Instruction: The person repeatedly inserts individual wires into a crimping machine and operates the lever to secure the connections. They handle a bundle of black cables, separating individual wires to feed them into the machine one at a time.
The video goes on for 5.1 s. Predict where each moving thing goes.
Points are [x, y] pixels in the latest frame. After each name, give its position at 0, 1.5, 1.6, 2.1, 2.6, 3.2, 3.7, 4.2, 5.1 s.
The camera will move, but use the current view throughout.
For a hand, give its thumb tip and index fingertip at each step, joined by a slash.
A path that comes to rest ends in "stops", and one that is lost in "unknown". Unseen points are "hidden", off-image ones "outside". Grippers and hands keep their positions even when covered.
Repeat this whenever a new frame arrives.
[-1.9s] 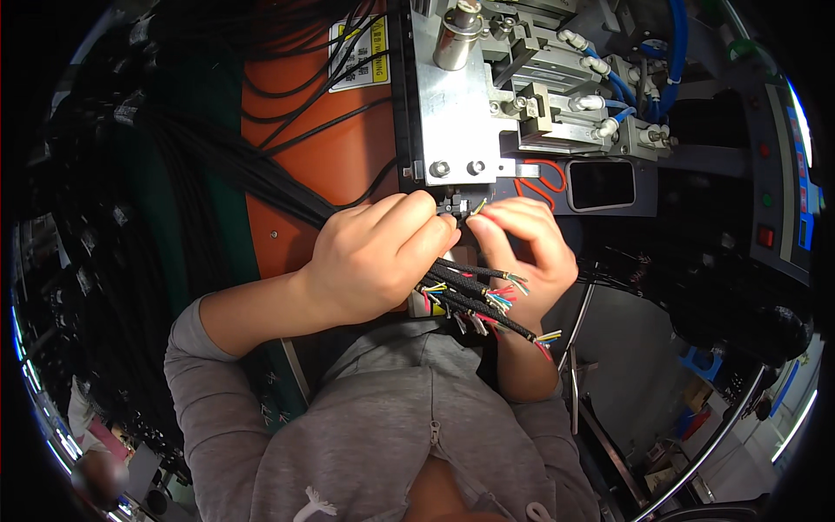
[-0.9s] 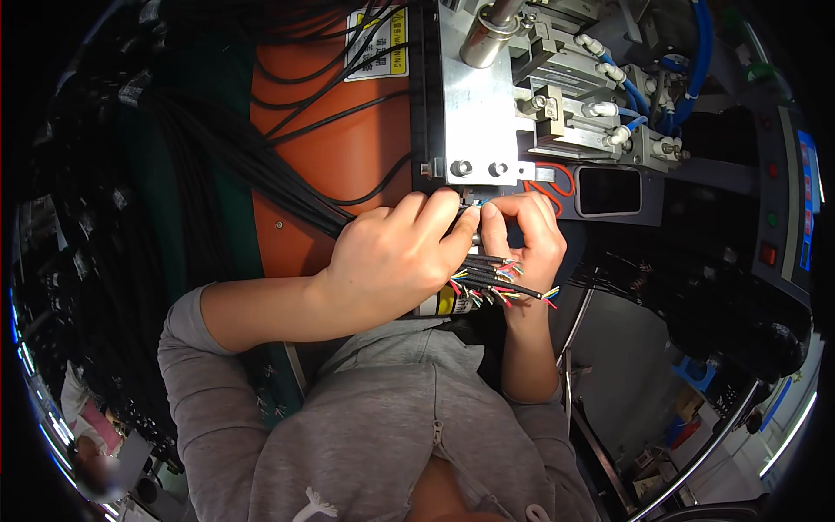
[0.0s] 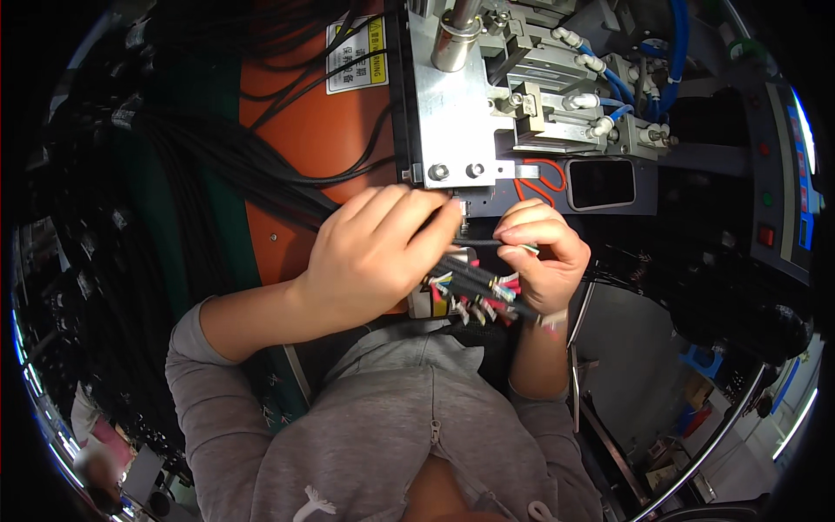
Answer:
bundle of black cables: [300, 204] [307, 218] [307, 218] [303, 205] [301, 209] [307, 183] [300, 187] [303, 196] [308, 201]
black cable with colored wire ends: [480, 243] [460, 207] [460, 208] [460, 207] [455, 198] hidden hidden hidden hidden
black cable with colored wire ends: hidden hidden hidden hidden hidden [464, 252] [464, 235] [467, 232] [461, 207]
left hand: [440, 238]/[454, 206] [430, 247]/[462, 209] [430, 247]/[461, 211] [436, 231]/[457, 212] [410, 230]/[420, 209] [435, 262]/[444, 241] [445, 244]/[443, 223] [430, 240]/[458, 222] [434, 229]/[457, 209]
right hand: [488, 250]/[503, 229] [479, 208]/[487, 216] [479, 212]/[485, 218] [472, 205]/[474, 207] [489, 201]/[495, 198] [459, 258]/[478, 241] [448, 237]/[466, 219] [475, 244]/[484, 239] [474, 205]/[474, 212]

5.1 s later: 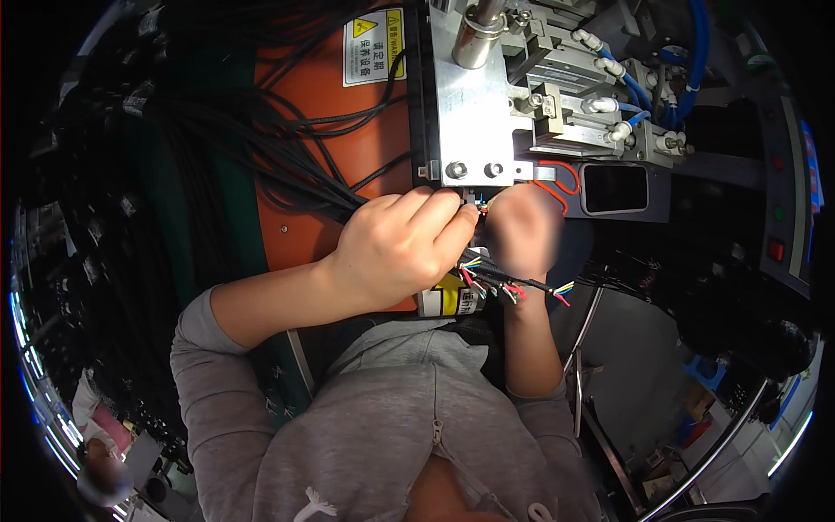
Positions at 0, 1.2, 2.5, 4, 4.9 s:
bundle of black cables: [321, 193] [324, 182] [325, 200] [334, 179] [343, 194]
black cable with colored wire ends: hidden [491, 230] [473, 206] hidden hidden
left hand: [448, 227]/[471, 207] [455, 248]/[466, 226] [442, 236]/[474, 211] [454, 246]/[457, 228] [445, 243]/[482, 221]
right hand: [488, 204]/[488, 211] [484, 231]/[514, 219] [490, 205]/[494, 212] [469, 241]/[492, 222] [494, 217]/[498, 211]

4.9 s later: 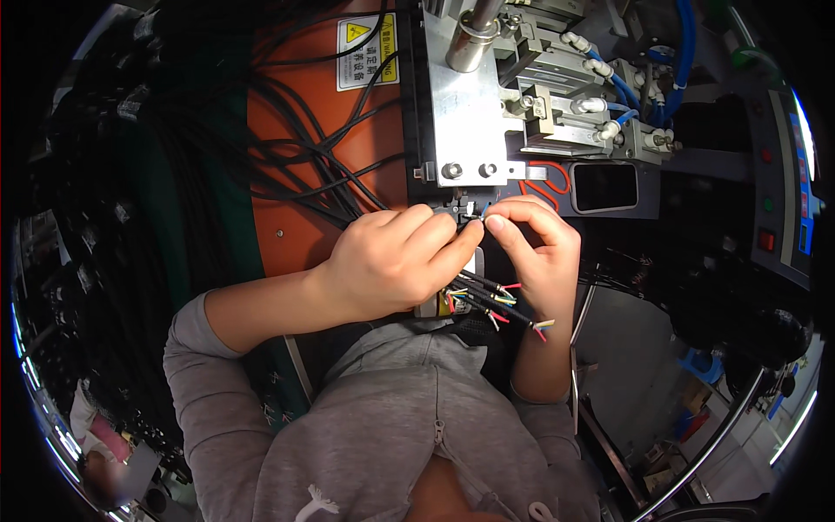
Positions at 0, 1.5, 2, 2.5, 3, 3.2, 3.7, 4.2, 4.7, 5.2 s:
bundle of black cables: [338, 197] [331, 194] [330, 192] [321, 194] [331, 201] [331, 200] [332, 210] [330, 189] [327, 185] [331, 192]
black cable with colored wire ends: [479, 218] [458, 194] hidden hidden hidden hidden hidden hidden hidden hidden
black cable with colored wire ends: hidden hidden [480, 241] [465, 221] [480, 224] [479, 225] [468, 206] [464, 196] [433, 192] hidden
left hand: [440, 244]/[475, 222] [418, 236]/[429, 213] [451, 253]/[462, 224] [437, 234]/[440, 227] [437, 244]/[471, 222] [436, 245]/[469, 225] [442, 240]/[467, 213] [443, 226]/[462, 210] [434, 238]/[447, 213] [456, 250]/[468, 221]
right hand: [487, 217]/[491, 211] [492, 227]/[497, 212] [464, 244]/[486, 233] [475, 220]/[492, 214] [480, 234]/[488, 224] [482, 239]/[490, 230] [483, 211]/[490, 214] [479, 205]/[484, 199] [480, 287]/[499, 264] [480, 241]/[511, 217]

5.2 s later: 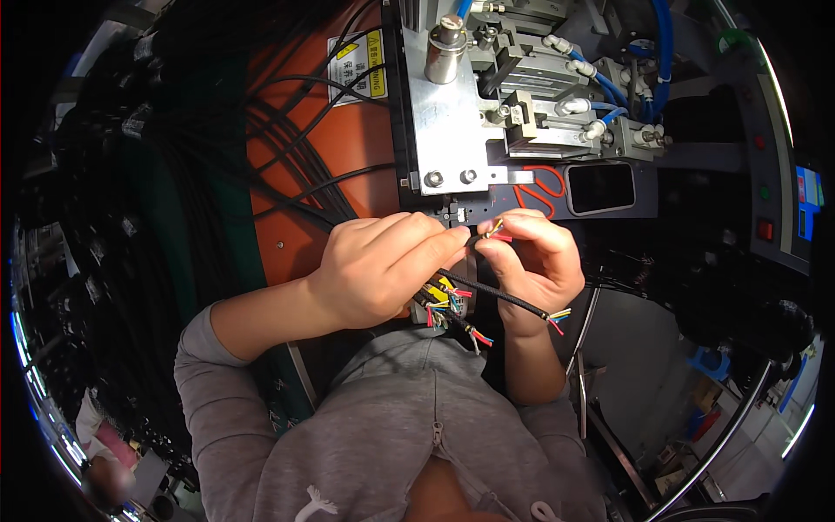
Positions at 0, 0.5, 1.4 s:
black cable with colored wire ends: [475, 238] [458, 229] [460, 214]
left hand: [448, 256]/[458, 228] [436, 242]/[440, 236] [437, 236]/[458, 215]
right hand: [469, 247]/[499, 221] [467, 232]/[484, 230] [471, 214]/[475, 220]

